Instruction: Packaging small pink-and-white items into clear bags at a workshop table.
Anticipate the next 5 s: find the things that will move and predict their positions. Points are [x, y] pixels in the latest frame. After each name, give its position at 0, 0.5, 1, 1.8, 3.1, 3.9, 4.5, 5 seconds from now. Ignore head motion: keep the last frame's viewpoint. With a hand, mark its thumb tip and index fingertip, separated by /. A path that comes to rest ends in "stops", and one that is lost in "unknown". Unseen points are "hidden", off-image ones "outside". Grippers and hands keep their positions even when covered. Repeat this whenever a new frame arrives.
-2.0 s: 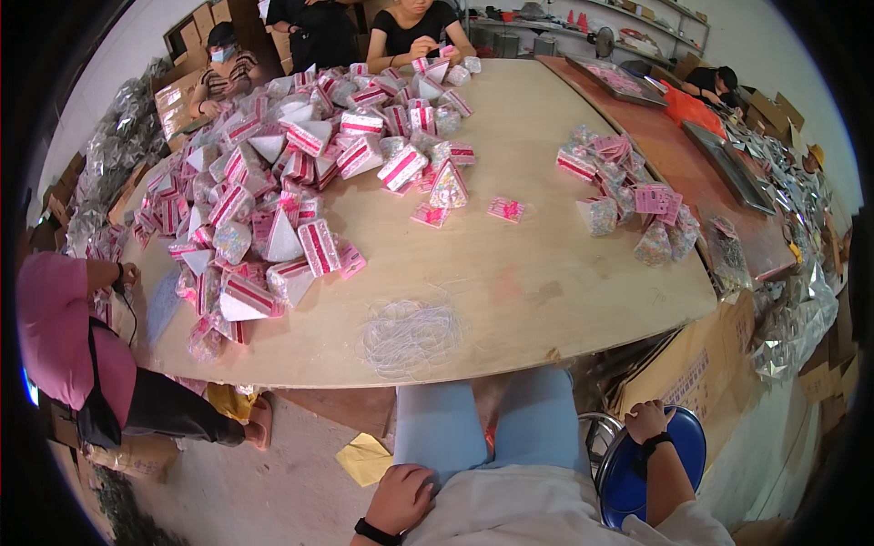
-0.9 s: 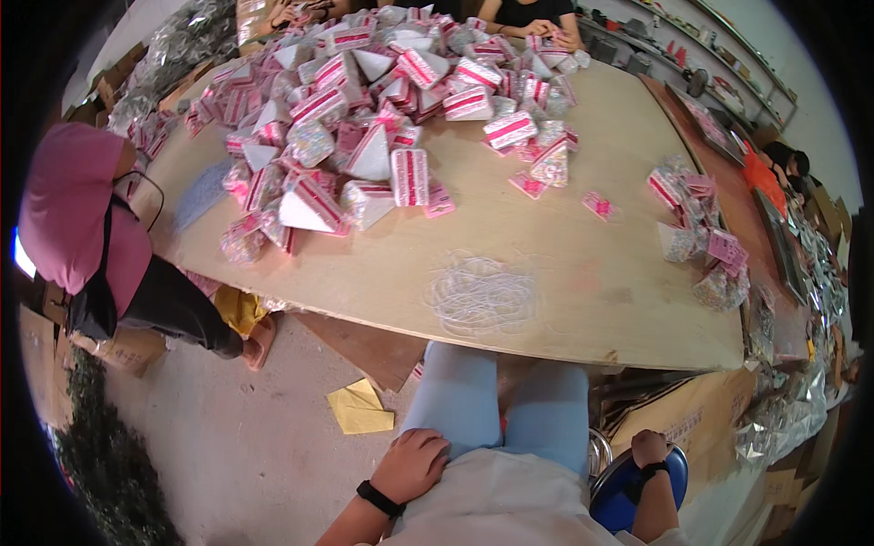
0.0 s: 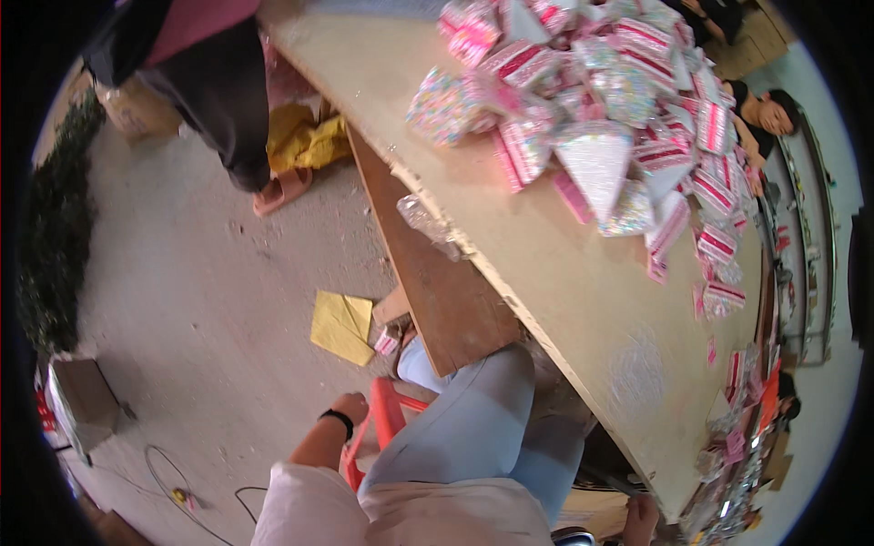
left hand: [366, 405]/[363, 404] [407, 367]/[408, 363] [414, 365]/[412, 363] [409, 356]/[408, 355] [397, 364]/[391, 359] [401, 359]/[386, 360] [402, 346]/[400, 355] [396, 351]/[382, 355]
right hand: [629, 503]/[631, 498] [598, 439]/[624, 375] unknown

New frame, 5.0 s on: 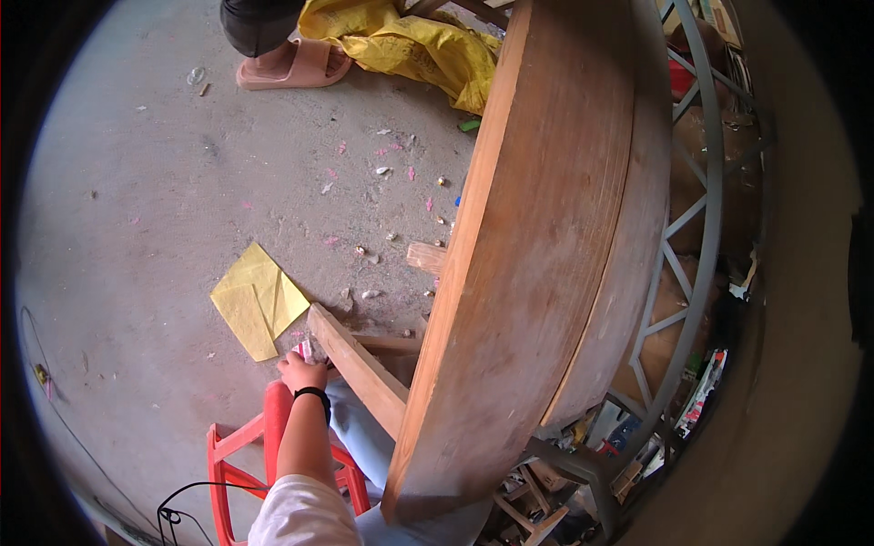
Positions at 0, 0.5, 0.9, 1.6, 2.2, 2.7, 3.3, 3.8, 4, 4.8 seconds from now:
pink-and-white cake slice ornament: [303, 351] [236, 274] [134, 429] outside outside stops
left hand: [316, 364]/[296, 356] [245, 305]/[218, 277] [123, 436]/[102, 400] outside outside/[658, 526] [576, 543]/[632, 498] outside outside outside outside

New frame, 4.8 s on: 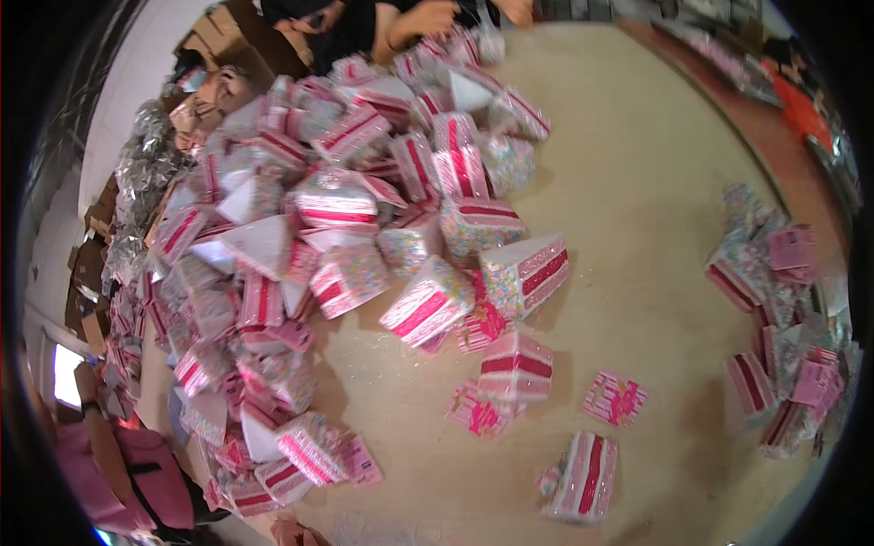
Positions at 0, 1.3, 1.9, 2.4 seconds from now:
left hand: [304, 532]/[305, 534] [297, 493]/[292, 491] [297, 510]/[296, 500] [311, 516]/[306, 504]
right hand: [533, 504]/[526, 500] [546, 492]/[544, 483] [557, 467]/[565, 462] unknown

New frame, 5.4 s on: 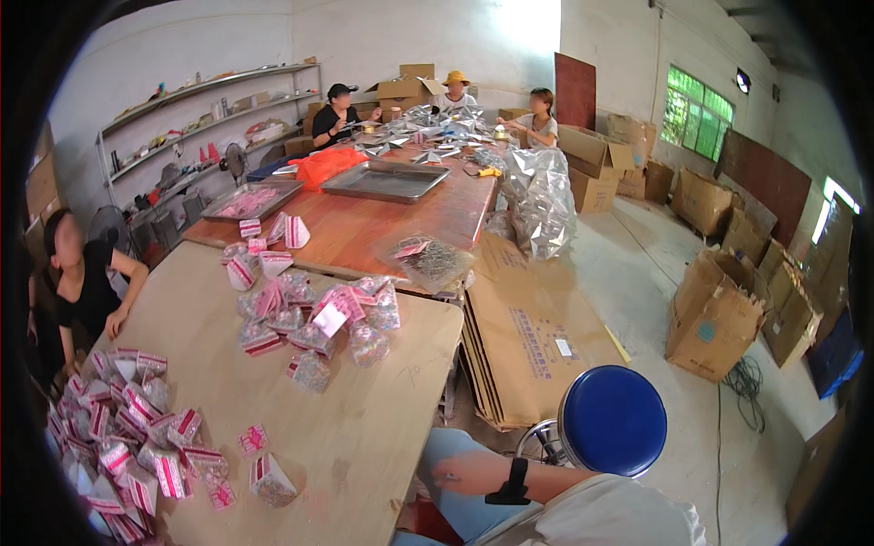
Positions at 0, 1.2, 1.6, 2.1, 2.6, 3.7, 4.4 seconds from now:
pink-and-white cake slice ornament: [272, 480] [231, 490] [245, 489] [268, 508] [291, 525] [258, 496] [254, 545]
cake slice ornament with pink tag: [206, 464] [206, 464] [206, 464] [206, 464] [222, 484] [214, 501] [215, 507]
left hand: outside outside [217, 528]/[204, 518] [249, 512]/[234, 508] [263, 514]/[229, 513] [213, 523]/[184, 508] outside
right hand: [438, 485]/[438, 479] [257, 490]/[258, 491] [251, 473]/[251, 478] [249, 487]/[250, 488] [260, 506]/[257, 498] [278, 496]/[239, 483] [257, 452]/[244, 426]

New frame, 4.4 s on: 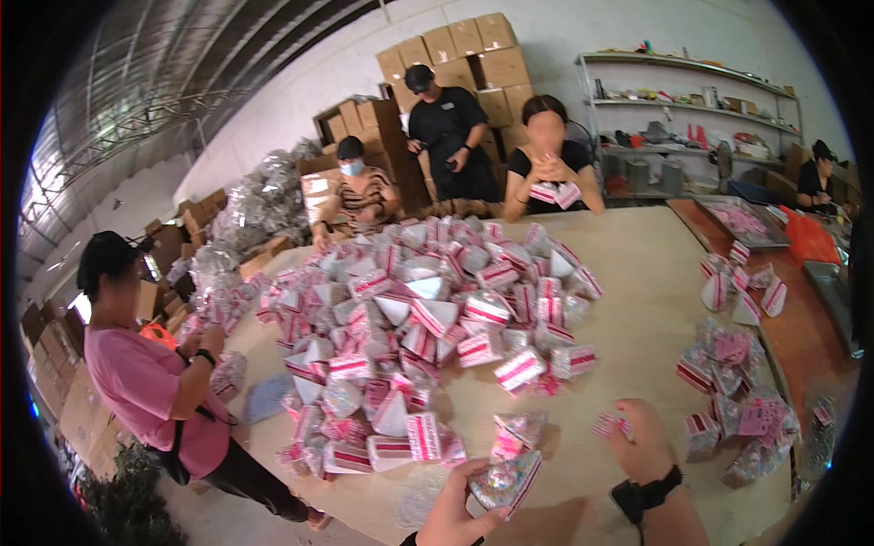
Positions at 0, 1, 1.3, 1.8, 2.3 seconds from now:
pink-and-white cake slice ornament: [505, 482] [554, 503] stops
pink paper tag: [610, 425] [595, 417] [564, 435] [566, 441] [578, 438]
left hand: [506, 510]/[486, 465] [532, 529]/[522, 482] [522, 519]/[529, 473] outside [471, 507]/[478, 483]
right hand: [601, 441]/[616, 413] [599, 425]/[606, 425] [578, 442]/[582, 443] [579, 441]/[582, 450] [587, 435]/[587, 440]

